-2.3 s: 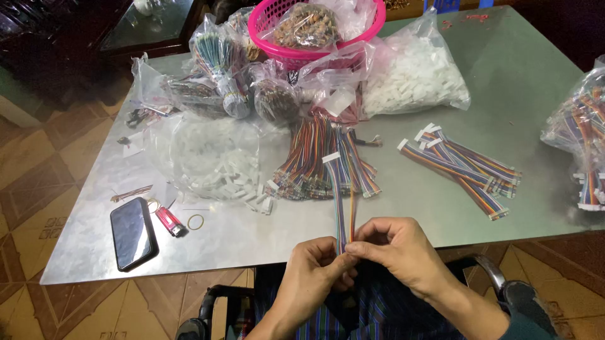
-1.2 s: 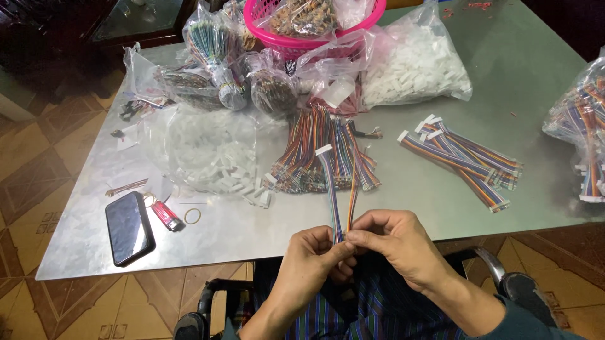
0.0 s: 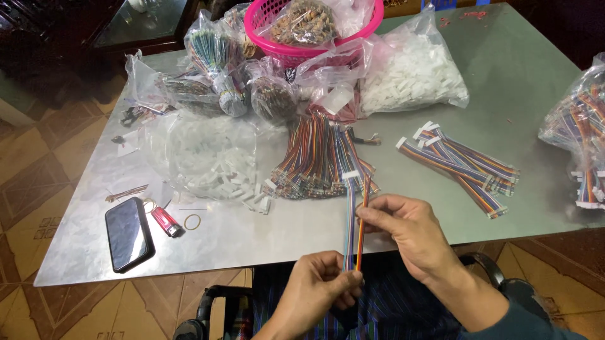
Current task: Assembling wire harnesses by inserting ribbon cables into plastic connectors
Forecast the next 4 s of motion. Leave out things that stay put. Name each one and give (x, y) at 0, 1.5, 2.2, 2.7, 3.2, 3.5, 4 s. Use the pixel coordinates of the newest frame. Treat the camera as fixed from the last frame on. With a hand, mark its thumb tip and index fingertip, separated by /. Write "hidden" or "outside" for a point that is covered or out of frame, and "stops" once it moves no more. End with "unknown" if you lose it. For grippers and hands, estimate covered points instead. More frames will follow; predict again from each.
rainbow ribbon cable with white connector: (354, 229) (366, 262) (380, 268) (384, 270) (388, 269) (390, 266) (358, 228)
left hand: (362, 273)/(351, 283) (343, 216)/(338, 223) (331, 215)/(333, 210) (337, 215)/(340, 210) (341, 216)/(342, 212) (345, 218)/(343, 214) (340, 213)/(338, 210)
right hand: (360, 213)/(361, 214) (347, 226)/(345, 228) (355, 217)/(354, 224) (353, 219)/(354, 230) (356, 218)/(358, 231) (358, 217)/(360, 230) (349, 218)/(347, 224)

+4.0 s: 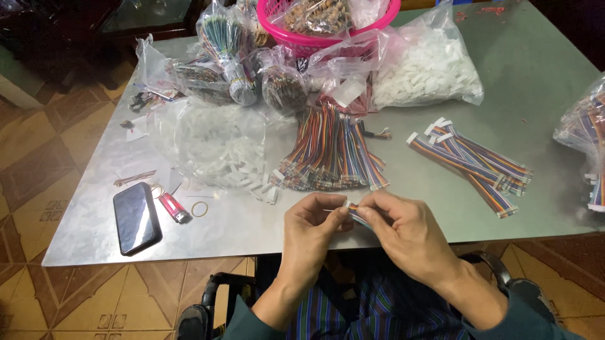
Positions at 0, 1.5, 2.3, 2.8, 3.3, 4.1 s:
rainbow ribbon cable with white connector: (367, 222) (440, 158) hidden hidden hidden hidden
rainbow ribbon cable: hidden hidden (351, 181) (356, 190) (367, 200) (372, 238)
left hand: (349, 206)/(347, 203) (340, 203)/(334, 192) (360, 203)/(355, 203) (358, 219)/(351, 229) (362, 232)/(356, 245) (369, 276)/(367, 284)
right hand: (358, 211)/(356, 217) (419, 164)/(422, 147) (363, 212)/(360, 203) (357, 216)/(360, 223) (350, 222)/(349, 222) (362, 204)/(361, 208)

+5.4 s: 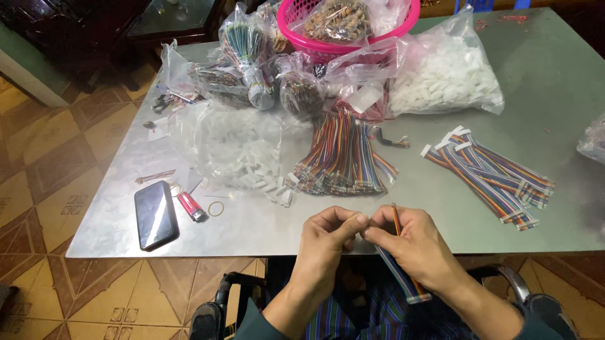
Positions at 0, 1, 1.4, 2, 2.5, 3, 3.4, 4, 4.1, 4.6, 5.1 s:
rainbow ribbon cable: (392, 260) (380, 208) (379, 208) (377, 215) stops
white plastic connector: hidden hidden (347, 202) (358, 203) (360, 205) stops
left hand: (366, 218)/(361, 224) (308, 193)/(308, 186) (353, 205)/(351, 197) (352, 199)/(357, 193) (356, 204)/(358, 195) (358, 216)/(361, 198) stops
right hand: (363, 227)/(379, 241) (370, 214)/(371, 216) (370, 214)/(372, 213) (370, 218)/(371, 220) (373, 214)/(374, 223) (375, 220)/(372, 223) (370, 216)/(369, 222) (368, 216)/(364, 220) (372, 216)/(366, 222) (366, 224)/(366, 227) (368, 219)/(366, 223)

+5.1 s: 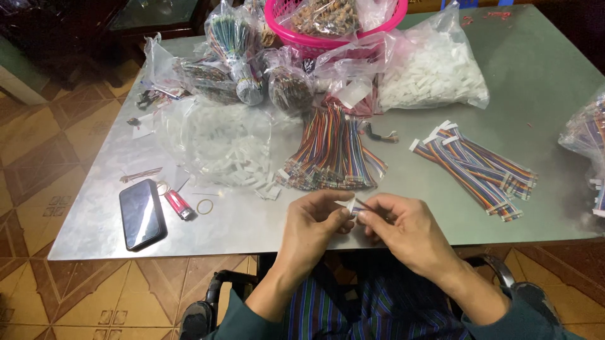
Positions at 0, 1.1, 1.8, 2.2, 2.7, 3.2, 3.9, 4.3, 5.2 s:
rainbow ribbon cable: (366, 210) (365, 212) (364, 212) (365, 211) (382, 238) (380, 241) (373, 225) (370, 219) (377, 233)
white plastic connector: (351, 204) (349, 204) (355, 202) (354, 202) (352, 203) (351, 206) (354, 207) (348, 209) (365, 174)
left hand: (350, 211)/(353, 195) (346, 206)/(351, 198) (350, 204)/(349, 220) (349, 205)/(347, 220) (341, 199)/(353, 200) (352, 212)/(352, 203) (352, 215)/(353, 205) (348, 203)/(341, 221) (386, 267)/(382, 280)
right hand: (357, 215)/(356, 219) (356, 215)/(355, 224) (356, 215)/(353, 220) (355, 214)/(350, 220) (358, 211)/(355, 217) (358, 215)/(357, 224) (355, 218)/(355, 222) (351, 224)/(359, 228) (363, 190)/(364, 198)

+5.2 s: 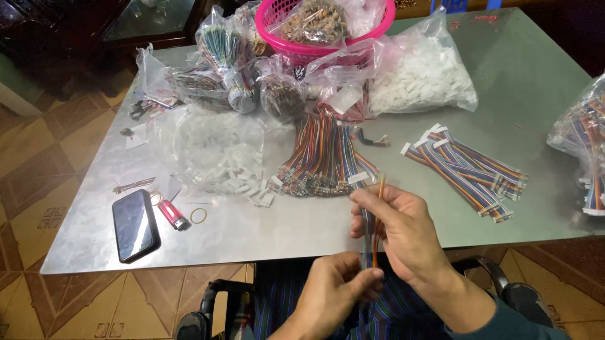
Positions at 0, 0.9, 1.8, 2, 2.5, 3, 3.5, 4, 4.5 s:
rainbow ribbon cable: (371, 236) (368, 245) (391, 266) (395, 260) (387, 250) (392, 266) stops
white plastic connector: (357, 178) (362, 193) hidden hidden (337, 213) (346, 215) (347, 214) (350, 212) (352, 214)
left hand: (381, 270)/(377, 283) (384, 292)/(379, 300) (351, 211)/(352, 218) (345, 219)/(349, 204) (344, 218)/(338, 204) (344, 211)/(346, 205) (344, 210)/(347, 205) (347, 213)/(350, 206) (354, 221)/(350, 211)
right hand: (356, 194)/(357, 202) (369, 212)/(371, 215) (355, 222)/(354, 224) (358, 213)/(360, 221) (364, 205)/(365, 206) (359, 211)/(359, 210) (359, 217)/(359, 218) (360, 214)/(361, 216) (364, 215)/(366, 225)

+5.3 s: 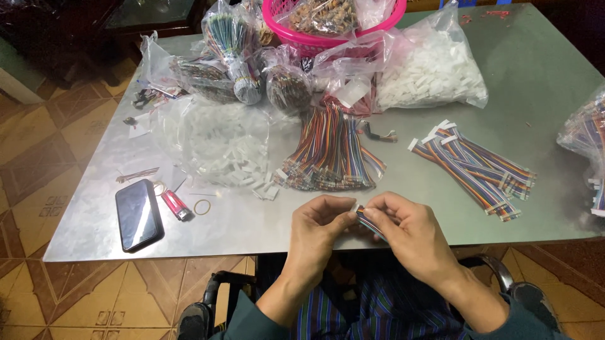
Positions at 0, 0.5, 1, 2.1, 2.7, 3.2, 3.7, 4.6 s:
rainbow ribbon cable: (373, 226) (381, 215) (464, 169) stops
white plastic connector: (355, 207) (366, 200) hidden (416, 147) stops
rainbow ribbon cable: hidden hidden hidden (353, 197) (363, 204) (345, 203) (356, 201) (370, 226)
left hand: (358, 214)/(354, 204) (361, 214)/(362, 200) (348, 205)/(349, 200) (355, 231)/(345, 210) (348, 240)/(346, 237) (353, 231)/(349, 239) (355, 240)/(350, 245) (369, 264)/(365, 273)
right hand: (365, 211)/(362, 219) (378, 204)/(376, 212) (370, 182)/(381, 159) (359, 233)/(362, 229) (358, 187)/(365, 200) (349, 226)/(348, 228) (349, 225)/(351, 225) (360, 218)/(358, 218)

